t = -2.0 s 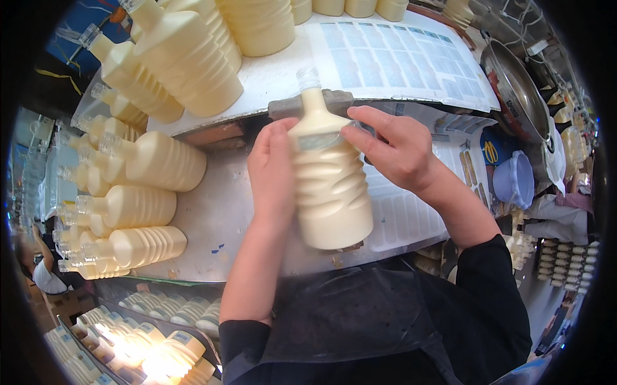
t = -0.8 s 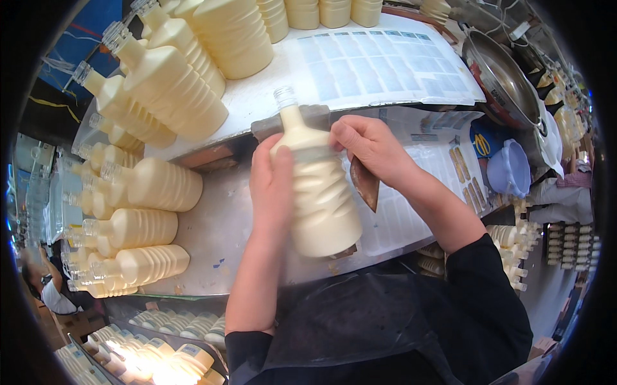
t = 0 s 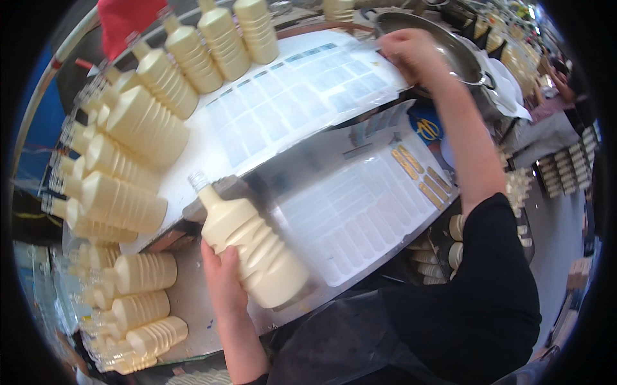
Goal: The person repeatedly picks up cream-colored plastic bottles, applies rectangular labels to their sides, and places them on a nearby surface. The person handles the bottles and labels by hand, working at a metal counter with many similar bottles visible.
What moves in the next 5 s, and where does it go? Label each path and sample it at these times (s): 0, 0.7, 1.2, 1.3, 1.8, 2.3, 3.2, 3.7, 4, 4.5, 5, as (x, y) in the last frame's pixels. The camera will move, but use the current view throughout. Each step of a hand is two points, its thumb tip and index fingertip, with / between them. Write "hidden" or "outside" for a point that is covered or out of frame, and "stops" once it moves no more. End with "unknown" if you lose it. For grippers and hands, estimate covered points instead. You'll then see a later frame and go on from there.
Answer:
brown flat scraper: (407, 71) (415, 85) (294, 231) (294, 232) (293, 234) (298, 230) (300, 234) (298, 236) (306, 229) (298, 234) (299, 231)
gray-green strip label: (363, 44) (356, 78) (239, 217) (240, 216) (237, 219) (237, 219) (236, 221) (236, 222) (239, 218) stops
left hand: (234, 247)/(215, 223) (244, 242)/(225, 219) (220, 227)/(218, 213) (216, 222)/(220, 213) (216, 227)/(217, 215) (213, 228)/(214, 216) (208, 233)/(212, 218) (211, 233)/(212, 218) (207, 237)/(213, 217) (223, 227)/(218, 218) (215, 231)/(217, 218)
right hand: (380, 47)/(378, 49) (374, 53)/(380, 54) (249, 202)/(253, 204) (250, 202)/(254, 204) (248, 203)/(253, 205) (248, 200)/(250, 195) (251, 198)/(245, 198) (250, 209)/(246, 198) (258, 198)/(250, 192) (251, 205)/(250, 194) (253, 202)/(251, 192)

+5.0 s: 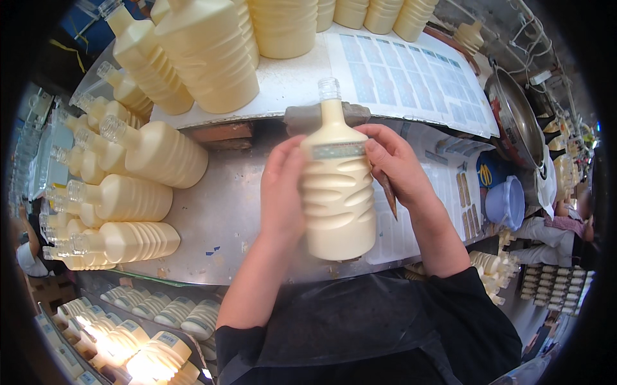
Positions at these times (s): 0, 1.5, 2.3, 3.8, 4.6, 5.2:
brown flat scraper: (389, 193) (378, 229) (379, 201) (379, 199) (334, 99) (368, 117)
gray-green strip label: (338, 150) (319, 156) (329, 153) (329, 153) (312, 152) (332, 152)
left hand: (301, 150)/(303, 138) (311, 184)/(307, 156) (294, 148)/(295, 136) (299, 148)/(298, 136) (297, 146)/(300, 134) (285, 148)/(304, 134)
right hand: (364, 143)/(354, 133) (365, 166)/(349, 141) (356, 144)/(346, 134) (353, 147)/(348, 138) (348, 109)/(353, 88) (376, 110)/(377, 88)

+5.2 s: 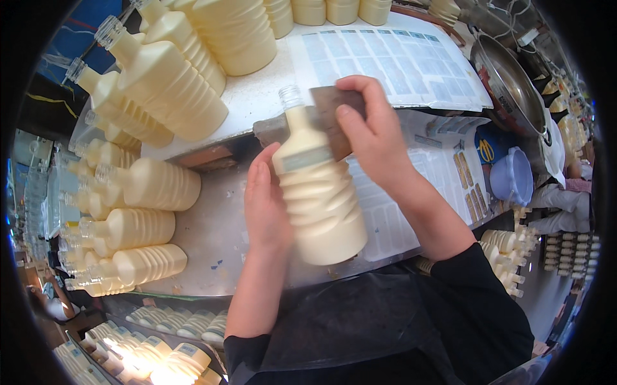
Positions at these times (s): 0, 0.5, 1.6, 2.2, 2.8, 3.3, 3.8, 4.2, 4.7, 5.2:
brown flat scraper: (334, 117) (291, 115) (315, 109) (323, 114) (333, 106) (274, 112) (428, 181) (384, 192) hidden hidden
gray-green strip label: (308, 158) (301, 158) (303, 157) (299, 157) (300, 155) (294, 156) (289, 157) (289, 156) (298, 152) (301, 144)
blue barcode label: hidden hidden hidden hidden hidden hidden hidden hidden (388, 187) (403, 225)
left hand: (260, 162)/(278, 145) (260, 161)/(283, 142) (269, 161)/(279, 148) (270, 159)/(278, 151) (314, 207)/(270, 162) (317, 205)/(264, 166) (314, 227)/(264, 185) (314, 228)/(263, 186) (322, 223)/(271, 183) (319, 211)/(272, 179)
right hand: (341, 108)/(338, 85) (298, 124)/(297, 96) (327, 108)/(322, 84) (331, 121)/(330, 97) (341, 112)/(339, 89) (282, 135)/(280, 101) (425, 148)/(420, 156) (384, 162)/(376, 153) (397, 216)/(391, 197) (401, 255)/(404, 231)

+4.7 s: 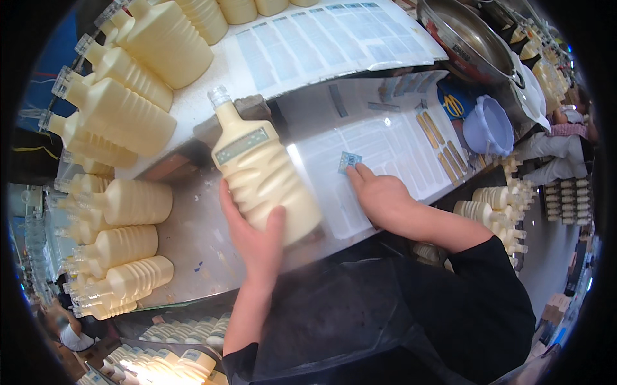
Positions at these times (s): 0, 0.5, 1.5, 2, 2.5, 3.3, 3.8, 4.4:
brown flat scraper: hidden hidden hidden (333, 249) (331, 234) (331, 233) (331, 233) (272, 221)
gray-green strip label: (242, 145) (239, 137) (244, 132) (241, 137) (243, 135) stops
blue barcode label: (350, 162) (373, 198) (286, 214) (285, 217) (287, 215) (288, 215) (288, 215) (285, 226)
left hand: (278, 209)/(224, 179) (269, 197)/(223, 176) (266, 204)/(239, 190) (265, 216)/(237, 195) (277, 218)/(237, 195) (278, 221)/(237, 194) (280, 223)/(237, 195) (273, 223)/(237, 198)
right hand: (364, 189)/(355, 171) (378, 229)/(375, 203) (297, 242)/(296, 238) (304, 218)/(311, 189) (296, 206)/(311, 169) (295, 206)/(307, 166) (297, 202)/(307, 168) (293, 231)/(282, 230)

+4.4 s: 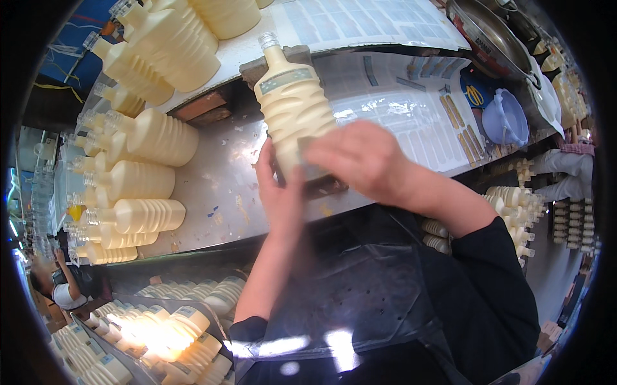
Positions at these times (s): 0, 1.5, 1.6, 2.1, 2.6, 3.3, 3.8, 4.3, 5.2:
cream ribbed bottle: (298, 118) (296, 119) (297, 118) (289, 125) (282, 120) (289, 118) (289, 120) stops
brown flat scraper: (308, 149) (313, 149) (309, 156) (324, 186) (344, 137) (429, 162) hidden hidden (441, 196)
gold strip label: (466, 146) (466, 146) (466, 146) (466, 146) (466, 146) (466, 146) (466, 146) (464, 147) (428, 151)
left hand: (301, 166)/(268, 141) (275, 163)/(266, 143) (284, 168)/(267, 145) (301, 180)/(271, 153) (298, 176)/(268, 144) (298, 178)/(296, 149) (295, 176)/(294, 149) (310, 174)/(298, 146) (411, 166)/(421, 150)
right hand: (325, 163)/(316, 157) (332, 153)/(318, 140) (334, 161)/(322, 151) (343, 189)/(331, 185) (358, 139)/(355, 122) (433, 131)/(433, 130) (462, 180)/(465, 164) (463, 179)/(466, 159) (433, 153)/(417, 156)

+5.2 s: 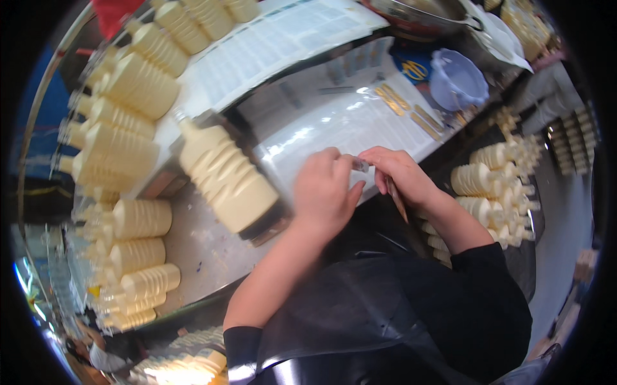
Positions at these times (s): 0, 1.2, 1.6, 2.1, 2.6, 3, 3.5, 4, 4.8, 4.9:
brown flat scraper: (396, 199) (260, 166) (259, 171) (258, 172) (265, 166) (264, 169) (265, 163) (264, 168) (226, 142) (238, 142)
gold strip label: (358, 164) (206, 151) (208, 153) (208, 154) (206, 156) (210, 153) stops
left hand: (352, 181)/(354, 163) (186, 166)/(191, 173) (189, 168)/(190, 174) (187, 170)/(192, 173) (181, 168)/(179, 163) (199, 154)/(189, 155) (198, 153)/(190, 154) (201, 151)/(191, 152) (193, 151)/(195, 150) (196, 151)/(196, 150)
right hand: (373, 158)/(359, 165) (220, 137)/(229, 142) (221, 139)/(228, 142) (221, 139)/(228, 142) (220, 136)/(224, 132) (219, 144)/(226, 135) (221, 133)/(222, 133) (222, 138)/(223, 137) (228, 130)/(228, 118) (238, 129)/(240, 118)

